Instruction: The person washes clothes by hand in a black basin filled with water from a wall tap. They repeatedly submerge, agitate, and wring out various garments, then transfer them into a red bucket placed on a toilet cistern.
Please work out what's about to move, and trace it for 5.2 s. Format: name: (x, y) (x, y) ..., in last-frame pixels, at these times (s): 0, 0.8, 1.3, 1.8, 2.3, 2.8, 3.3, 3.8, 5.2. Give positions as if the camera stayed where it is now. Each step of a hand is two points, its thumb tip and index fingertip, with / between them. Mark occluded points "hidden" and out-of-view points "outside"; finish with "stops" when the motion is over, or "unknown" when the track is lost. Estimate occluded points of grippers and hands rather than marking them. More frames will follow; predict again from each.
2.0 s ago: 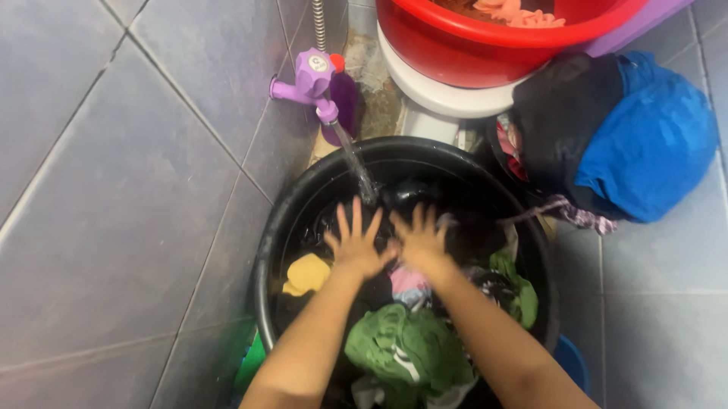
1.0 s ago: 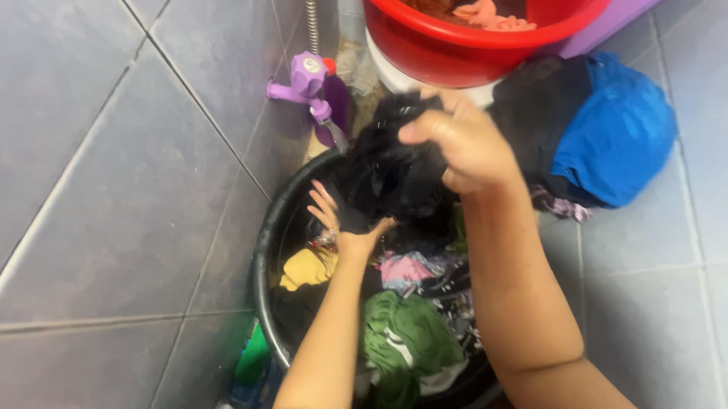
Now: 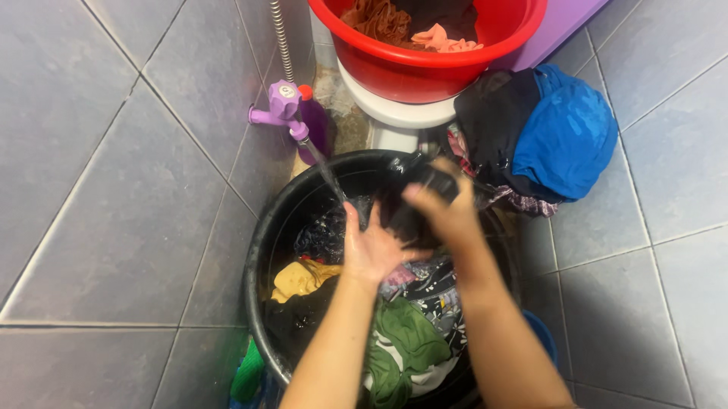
shiny black garment: (416, 202) (497, 167) (531, 112) (513, 117) (528, 111) stops
charcoal black garment: hidden (389, 225) (389, 225) (389, 225) (362, 242) (368, 217) (382, 163) (365, 234) (401, 199)
left hand: (339, 200)/(380, 189) (383, 190)/(384, 191) (365, 239)/(351, 231) (345, 216)/(336, 201) (353, 255)/(344, 228) (346, 205)/(333, 201) (366, 225)/(360, 204) (353, 235)/(350, 225) (399, 176)/(397, 162)
right hand: (407, 193)/(416, 171) (555, 142)/(533, 131) (517, 153)/(588, 137) (479, 116)/(502, 92) (377, 247)/(384, 210) (380, 161)/(378, 167) (408, 99)/(404, 94) (391, 238)/(399, 230) (409, 212)/(416, 157)

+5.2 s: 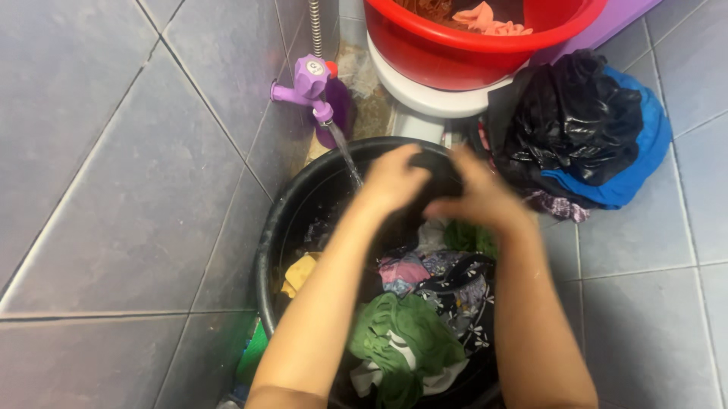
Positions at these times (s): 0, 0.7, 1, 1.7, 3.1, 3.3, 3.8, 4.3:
charcoal black garment: (419, 195) (474, 162) (436, 219) (364, 225) (445, 197) (477, 200) (453, 238) (663, 105)
left hand: (420, 171)/(418, 156) (398, 191)/(415, 193) (461, 212)/(443, 228) (348, 219)/(342, 218) (380, 157)/(399, 160) (484, 206)/(466, 206) (468, 313)/(467, 300) (632, 159)/(588, 132)
right hand: (428, 211)/(441, 154) (532, 140)/(522, 116) (464, 198)/(454, 190) (389, 220)/(392, 210) (492, 183)/(475, 163) (446, 187)/(429, 179) (442, 191)/(445, 186) unknown

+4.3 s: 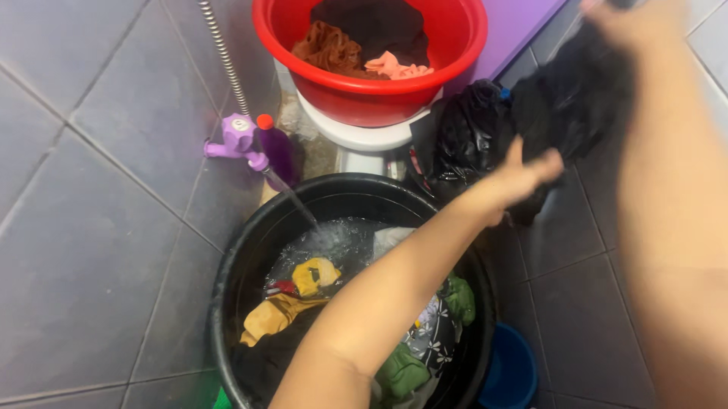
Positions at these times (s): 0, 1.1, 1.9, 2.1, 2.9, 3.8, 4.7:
charcoal black garment: (563, 108) (557, 139) stops
large black garment: (271, 358) hidden (332, 305) (336, 265) (352, 248) (404, 177) (343, 262)
green garment: (404, 369) (371, 323) (417, 312) (395, 286) stops
left hand: (548, 160)/(514, 140) (338, 331)/(338, 299) (305, 219)/(304, 201) (271, 199)/(260, 182) (350, 287)/(342, 261) (309, 195)/(305, 175) (358, 300)/(334, 261)

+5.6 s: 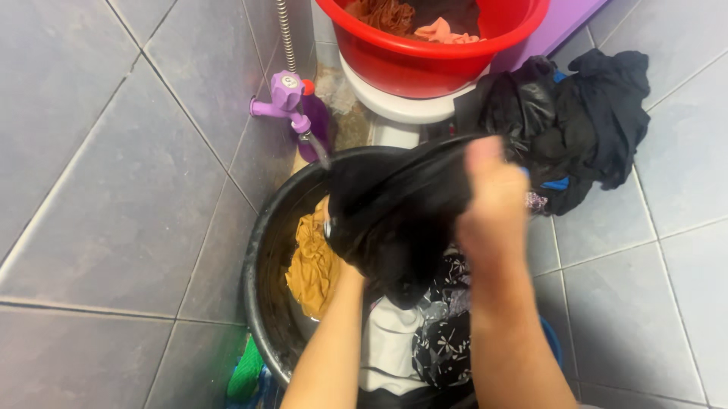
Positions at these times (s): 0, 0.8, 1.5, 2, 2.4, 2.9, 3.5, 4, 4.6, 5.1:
large black garment: (398, 216) (426, 191) (583, 116) (584, 95) (565, 110) stops
mustard yellow garment: (313, 261) (313, 261) (313, 261) (313, 261) (351, 249) (334, 242) (372, 190) (371, 207) (358, 238) (388, 199)
left hand: (369, 212)/(341, 209) (350, 208)/(373, 196) (363, 195)/(366, 192) (388, 237)/(382, 232) (319, 237)/(306, 230) (357, 294)/(331, 259) (367, 223)/(347, 198) (367, 221)/(353, 205) (350, 242)/(328, 224) (314, 190)/(347, 174)
right hand: (476, 149)/(468, 184) (467, 178)/(466, 158) (689, 73)/(646, 65) (552, 124)/(587, 148) (499, 194)/(503, 198) (343, 253)/(362, 238) (449, 156)/(421, 142) (394, 198)/(395, 191) (383, 236)/(386, 210) (452, 168)/(427, 138)

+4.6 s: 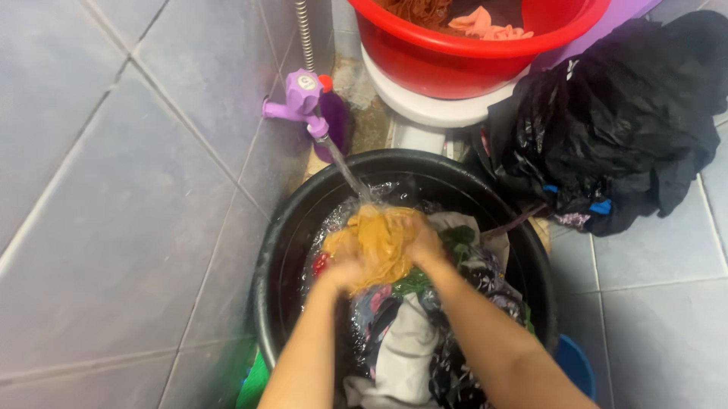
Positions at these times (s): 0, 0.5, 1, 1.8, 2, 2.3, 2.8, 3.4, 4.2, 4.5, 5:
mustard yellow garment: (375, 244) (420, 231) (517, 258) (595, 195) outside outside (707, 97) stops
pink and blue striped garment: (375, 304) (375, 304) (375, 304) (375, 304) (375, 304) (375, 304) (375, 304) (419, 264) (379, 232) (370, 241) (367, 246)
green garment: (453, 248) (453, 248) (453, 248) (453, 248) (453, 248) (453, 248) (453, 248) (458, 206) (508, 335) (526, 384) (526, 384)
small red cloth: (321, 265) (321, 265) (321, 265) (321, 265) (321, 265) (321, 265) (355, 240) (436, 267) stops
left hand: (366, 247)/(342, 225) (329, 198)/(366, 179) (516, 307)/(512, 277) (412, 190)/(442, 195) (446, 227)/(456, 227) (432, 258)/(431, 253) (342, 257)/(323, 228) (420, 234)/(412, 223) (336, 235)/(320, 222) (380, 306)/(360, 263) (335, 256)/(331, 251)
right hand: (401, 239)/(405, 211) (493, 184)/(462, 143) (446, 175)/(428, 179) (653, 128)/(619, 102) outside outside/(714, 74) (447, 214)/(453, 207) (446, 244)/(445, 173) (423, 220)/(441, 213) (395, 282)/(403, 246) (377, 281)/(385, 240)

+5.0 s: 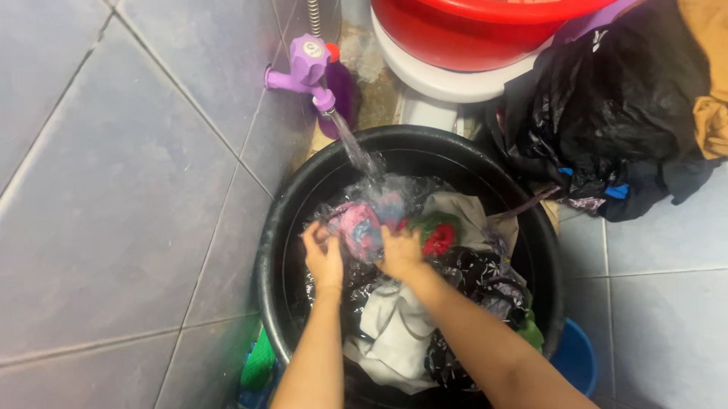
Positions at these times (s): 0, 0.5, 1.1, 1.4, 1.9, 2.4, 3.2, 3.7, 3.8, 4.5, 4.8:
pink and blue striped garment: (366, 227) (395, 204) (370, 235) (372, 231) (414, 190) (492, 195) (480, 171) outside outside outside outside
off-white garment: (396, 335) (396, 335) (396, 335) (396, 335) (396, 335) (396, 335) (396, 335) (396, 335) (396, 335) (417, 289) (385, 306)
black floral garment: (478, 312) (478, 312) (478, 312) (478, 312) (478, 312) (478, 312) (478, 312) (478, 312) (478, 312) (456, 325) (460, 328)
small red cloth: (438, 239) (438, 239) (438, 239) (446, 233) (460, 223) (475, 212) hidden hidden hidden hidden hidden
left hand: (334, 236)/(330, 232) (395, 224)/(382, 218) (387, 275)/(363, 244) (365, 240)/(335, 225) (352, 192)/(379, 187) (524, 266)/(513, 245) (419, 169)/(451, 176) (437, 234)/(436, 229) (435, 236)/(433, 232) (428, 317)/(403, 283) (383, 262)/(389, 245)
right hand: (376, 263)/(385, 222) (422, 188)/(402, 191) (383, 261)/(394, 224) (395, 229)/(401, 201) (451, 170)/(454, 148) (487, 190)/(460, 169) (577, 128)/(554, 122) outside outside (428, 250)/(454, 209) (459, 270)/(449, 249)

